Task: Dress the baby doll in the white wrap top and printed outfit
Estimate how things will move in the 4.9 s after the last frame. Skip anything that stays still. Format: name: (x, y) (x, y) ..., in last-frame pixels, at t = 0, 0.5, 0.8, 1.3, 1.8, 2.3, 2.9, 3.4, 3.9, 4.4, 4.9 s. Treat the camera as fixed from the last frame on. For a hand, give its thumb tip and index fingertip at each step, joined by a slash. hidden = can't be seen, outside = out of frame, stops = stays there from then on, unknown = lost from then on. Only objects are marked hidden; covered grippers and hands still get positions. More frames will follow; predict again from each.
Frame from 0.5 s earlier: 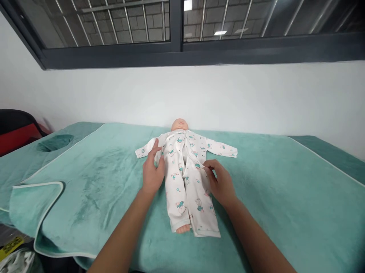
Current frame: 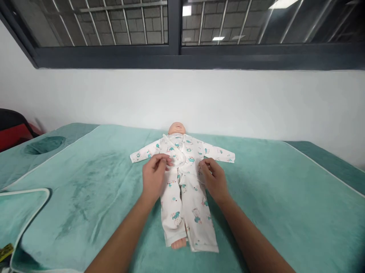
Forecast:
left hand: (164, 159)/(169, 159) (168, 135)/(168, 136) (172, 130)/(173, 130) (174, 133)/(175, 132) (175, 133)/(175, 130) (175, 131)/(176, 131) (175, 137)/(177, 132) (174, 135)/(177, 134) (175, 136)/(178, 135) (174, 135)/(177, 137) (174, 133)/(177, 133)
right hand: (203, 162)/(201, 168) (182, 135)/(185, 140) (183, 125)/(183, 132) (179, 127)/(180, 133) (177, 130)/(178, 135) (177, 132)/(175, 135) (177, 137)/(176, 133) (178, 135)/(177, 134) stops

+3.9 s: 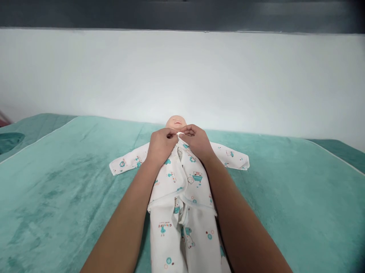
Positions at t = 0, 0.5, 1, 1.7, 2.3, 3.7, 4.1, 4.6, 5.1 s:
left hand: (176, 137)/(181, 136) (175, 136)/(179, 139) (174, 133)/(180, 133) (178, 139)/(180, 140) (177, 145)/(177, 147) (181, 147)/(179, 144) (178, 150)/(178, 146) (178, 149)/(178, 144) (175, 148)/(180, 144)
right hand: (181, 135)/(181, 132) (181, 135)/(181, 133) (182, 134)/(181, 133) (179, 147)/(183, 147) (186, 146)/(186, 150) (183, 151)/(184, 146) (183, 152)/(184, 147) (185, 148)/(185, 146) (185, 148)/(184, 146)

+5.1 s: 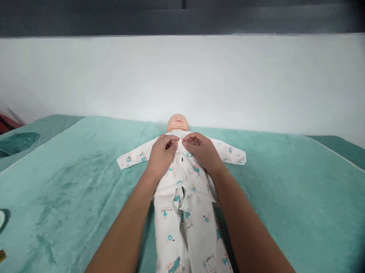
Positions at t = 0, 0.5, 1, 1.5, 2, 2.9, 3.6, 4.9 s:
left hand: (176, 143)/(180, 139) (171, 143)/(178, 142) (172, 144)/(181, 133) (172, 145)/(179, 135) (173, 144)/(179, 130) (172, 141)/(180, 131) (172, 140)/(183, 134) (162, 149)/(170, 148)
right hand: (184, 143)/(184, 141) (185, 144)/(184, 142) (184, 150)/(186, 153) (185, 140)/(176, 135) (183, 140)/(179, 132) unknown

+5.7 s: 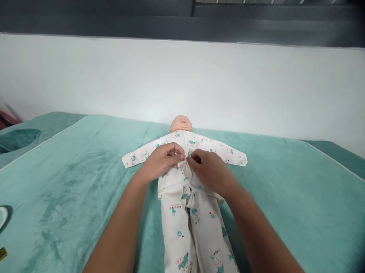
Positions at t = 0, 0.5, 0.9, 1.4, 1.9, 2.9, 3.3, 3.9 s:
left hand: (184, 156)/(183, 159) (189, 155)/(186, 162) (193, 157)/(189, 159) (193, 155)/(189, 159) (192, 156)/(186, 159) (183, 164)/(191, 155) (190, 161)/(190, 163) (178, 152)/(188, 152)
right hand: (190, 160)/(200, 168) (197, 153)/(201, 161) (195, 154)/(202, 162) (192, 155)/(196, 163) (192, 162)/(191, 161) (194, 158)/(192, 161) (199, 151)/(192, 147) (196, 151)/(188, 150)

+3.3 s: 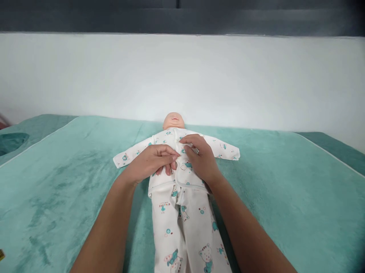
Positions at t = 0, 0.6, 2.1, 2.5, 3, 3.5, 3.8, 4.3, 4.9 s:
white printed baby pants: (185, 228) (185, 228) (183, 238) (181, 235) (181, 249) (180, 252) (183, 249) stops
left hand: (178, 157)/(179, 160) (168, 149)/(178, 149) outside/(157, 264) outside outside outside outside/(129, 259) (124, 166)/(116, 156) (110, 159)/(114, 150)
right hand: (189, 148)/(181, 144) (186, 148)/(177, 147) outside outside outside outside outside (231, 159)/(235, 153) (237, 146)/(237, 139)

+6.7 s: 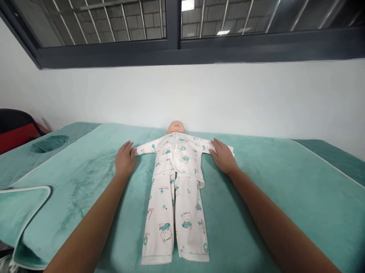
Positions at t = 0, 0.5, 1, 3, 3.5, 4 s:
crumpled white baby garment: outside outside outside outside (54, 234) (101, 190)
left hand: (133, 150)/(135, 144) (141, 154)/(142, 149) (163, 159)/(162, 152) outside unknown
right hand: (212, 150)/(211, 142) (215, 151)/(213, 151) unknown

